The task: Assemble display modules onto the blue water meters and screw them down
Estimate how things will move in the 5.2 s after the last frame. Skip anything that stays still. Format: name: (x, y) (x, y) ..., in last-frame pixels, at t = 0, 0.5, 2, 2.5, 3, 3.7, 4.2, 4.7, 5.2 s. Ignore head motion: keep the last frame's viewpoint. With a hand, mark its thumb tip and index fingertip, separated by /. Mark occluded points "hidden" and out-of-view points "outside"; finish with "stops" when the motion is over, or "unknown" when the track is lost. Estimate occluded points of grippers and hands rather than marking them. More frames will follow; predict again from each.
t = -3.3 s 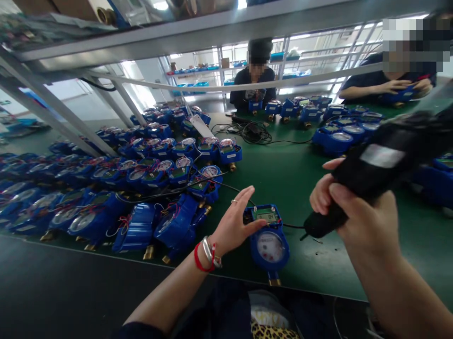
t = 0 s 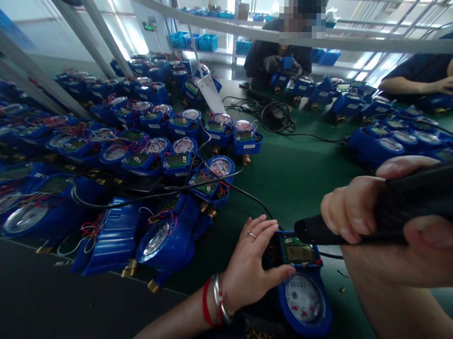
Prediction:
black electric screwdriver: (396, 209) (408, 221) (379, 237) (365, 247) stops
LCD display module in blue casing: (299, 251) (299, 251) (299, 251) (299, 251) (298, 252) (307, 247) (313, 243) (326, 247) (324, 244)
left hand: (293, 271)/(282, 229) (297, 272)/(285, 232) (249, 242)/(250, 224) (266, 260)/(271, 242) (271, 266)/(278, 250) (278, 266)/(284, 245) (283, 250)/(287, 240) (297, 244)/(296, 240) (297, 256)/(306, 247)
right hand: (408, 216)/(389, 178) (380, 247)/(375, 196) (351, 223)/(360, 223) (324, 256)/(321, 222) (315, 276)/(303, 230) (318, 270)/(306, 229) (320, 264)/(316, 228) (329, 271)/(334, 232) (327, 264)/(331, 229)

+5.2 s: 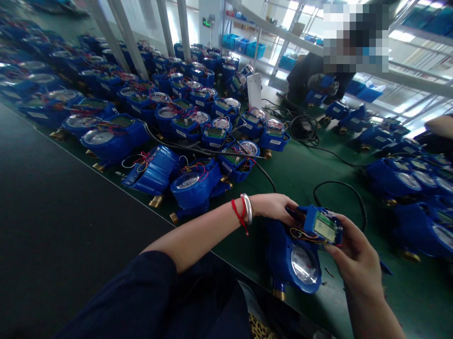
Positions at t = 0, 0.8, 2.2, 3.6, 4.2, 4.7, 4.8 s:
LCD display module in blue casing: (323, 227) (321, 221) (314, 219) (311, 219) (311, 219) (301, 220) (302, 219)
left hand: (297, 229)/(306, 226) (303, 219)/(299, 223) (301, 219)/(296, 214) (294, 228)/(287, 216) (288, 221)/(290, 216) (285, 218)/(283, 212) (287, 219)/(282, 212)
right hand: (321, 241)/(333, 215) (319, 237)/(332, 212) (315, 235)/(323, 210) (312, 235)/(322, 210) (312, 236)/(320, 209) (296, 240)/(312, 204) (293, 235)/(311, 203)

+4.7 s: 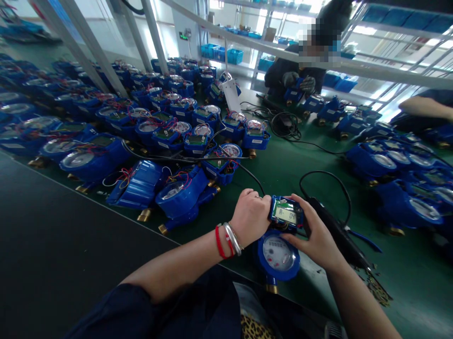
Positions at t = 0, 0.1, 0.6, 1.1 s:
left hand: (270, 213)/(268, 208) (272, 214)/(268, 208) (275, 219)/(273, 211) (271, 223)/(278, 209)
right hand: (282, 233)/(292, 196) (279, 229)/(291, 196) (286, 224)/(295, 198) (286, 224)/(294, 198)

